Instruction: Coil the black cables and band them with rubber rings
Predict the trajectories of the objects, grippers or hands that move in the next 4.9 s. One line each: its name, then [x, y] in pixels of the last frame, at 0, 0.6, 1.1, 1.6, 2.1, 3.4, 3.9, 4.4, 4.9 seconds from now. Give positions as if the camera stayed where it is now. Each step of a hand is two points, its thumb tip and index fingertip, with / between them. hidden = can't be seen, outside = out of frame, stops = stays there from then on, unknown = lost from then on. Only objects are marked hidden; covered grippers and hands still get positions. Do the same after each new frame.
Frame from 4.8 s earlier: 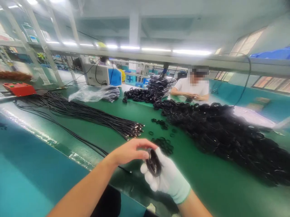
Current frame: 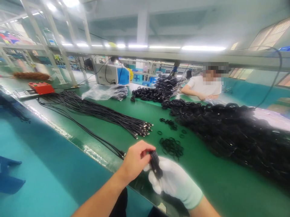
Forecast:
black cable: [155, 164] [153, 162] [153, 158] [152, 164] [152, 166] hidden hidden hidden hidden
black cable: hidden hidden hidden hidden hidden hidden hidden [82, 134] [90, 138]
left hand: [148, 155]/[156, 150] [144, 154]/[155, 151] [145, 152]/[155, 148] [140, 148]/[143, 142] [134, 147]/[138, 145] unknown
right hand: [159, 161]/[150, 162] [155, 162]/[147, 160] [154, 161]/[149, 155] [155, 172]/[151, 153] [160, 158]/[157, 149] outside [174, 146]/[175, 137] [150, 161]/[150, 153] [150, 160]/[151, 152]

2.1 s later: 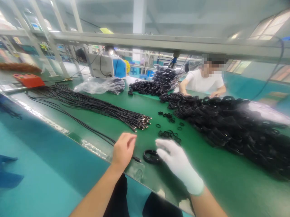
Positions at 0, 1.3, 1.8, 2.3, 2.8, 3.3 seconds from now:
black cable: hidden hidden hidden [79, 128] [87, 132] [141, 147]
right hand: [159, 150]/[156, 141] [288, 140]/outside [173, 138]/[174, 129] [149, 153]/[149, 145] [149, 151]/[150, 144] unknown

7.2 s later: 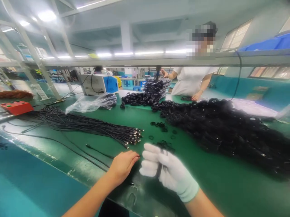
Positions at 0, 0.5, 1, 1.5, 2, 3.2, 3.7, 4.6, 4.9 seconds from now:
black cable: [159, 168] [150, 182] [157, 167] [154, 166] [148, 183] [146, 184] [147, 185] [147, 177] [147, 175]
left hand: [138, 158]/[140, 164] [145, 176]/[141, 174] [137, 161]/[139, 167] [147, 172]/[143, 181] [148, 172]/[145, 170] [141, 184]/[144, 176] [150, 183]/[155, 176] [142, 168]/[151, 168] [140, 164]/[145, 158]
right hand: [159, 156]/[150, 150] [147, 179]/[138, 175] [157, 152]/[149, 145] [151, 154]/[145, 148] [143, 180]/[134, 178] [139, 200]/[138, 205] [138, 171]/[148, 181] [140, 197]/[134, 164] [142, 176]/[134, 172]

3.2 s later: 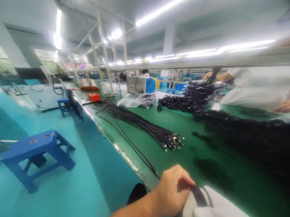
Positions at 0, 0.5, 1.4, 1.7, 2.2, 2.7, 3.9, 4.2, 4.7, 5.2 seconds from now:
black cable: [199, 196] [199, 198] [204, 191] [202, 188] [198, 188] [196, 190] [197, 186] [209, 176] [215, 171] [220, 177]
left hand: [188, 192]/[193, 187] [201, 198]/[209, 194] [195, 177]/[208, 183] [191, 171]/[196, 168] [186, 172]/[189, 173] [187, 179]/[188, 175] [185, 171]/[192, 176] [187, 149]/[189, 148] [193, 146]/[192, 148] [198, 167]/[195, 173]
right hand: [199, 209]/[192, 213] [191, 178]/[201, 195] [200, 207]/[184, 168] [200, 186]/[184, 177] [191, 182]/[179, 177] [188, 190]/[183, 192] [192, 186]/[182, 181] [203, 173]/[195, 166] [210, 165]/[202, 160] [223, 178]/[205, 168]

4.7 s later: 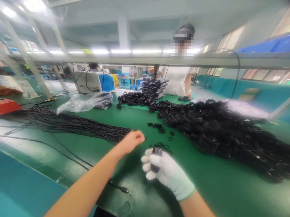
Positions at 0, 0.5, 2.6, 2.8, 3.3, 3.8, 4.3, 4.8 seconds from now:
black cable: [156, 159] [158, 164] [152, 167] [151, 169] [147, 171] [142, 164] [140, 165] [139, 169]
left hand: [143, 140]/[143, 143] [143, 163]/[141, 170] [138, 178]/[140, 184] [141, 166]/[144, 164] [143, 160]/[150, 155] [145, 161]/[149, 155] [141, 165]/[138, 170] [133, 166]/[137, 166]
right hand: [151, 156]/[149, 153] [158, 166]/[150, 160] [144, 186]/[142, 164] [150, 183]/[142, 160] [151, 161]/[140, 166] [138, 175]/[135, 161] [139, 181]/[136, 161] [137, 182]/[132, 164]

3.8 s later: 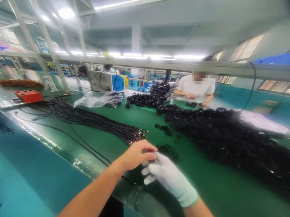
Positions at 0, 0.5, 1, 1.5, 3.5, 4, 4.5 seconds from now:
black cable: [152, 159] [150, 160] [148, 164] [150, 166] hidden hidden hidden
black cable: [70, 136] [70, 136] [70, 136] [70, 136] [70, 136] [70, 136] [55, 161]
left hand: [154, 157]/[158, 152] [150, 160]/[148, 165] [142, 160]/[146, 160] [144, 157]/[149, 151] unknown
right hand: [148, 167]/[145, 156] [149, 173]/[145, 156] [147, 173]/[142, 158] [154, 162]/[144, 159] [269, 145]/[274, 144] unknown

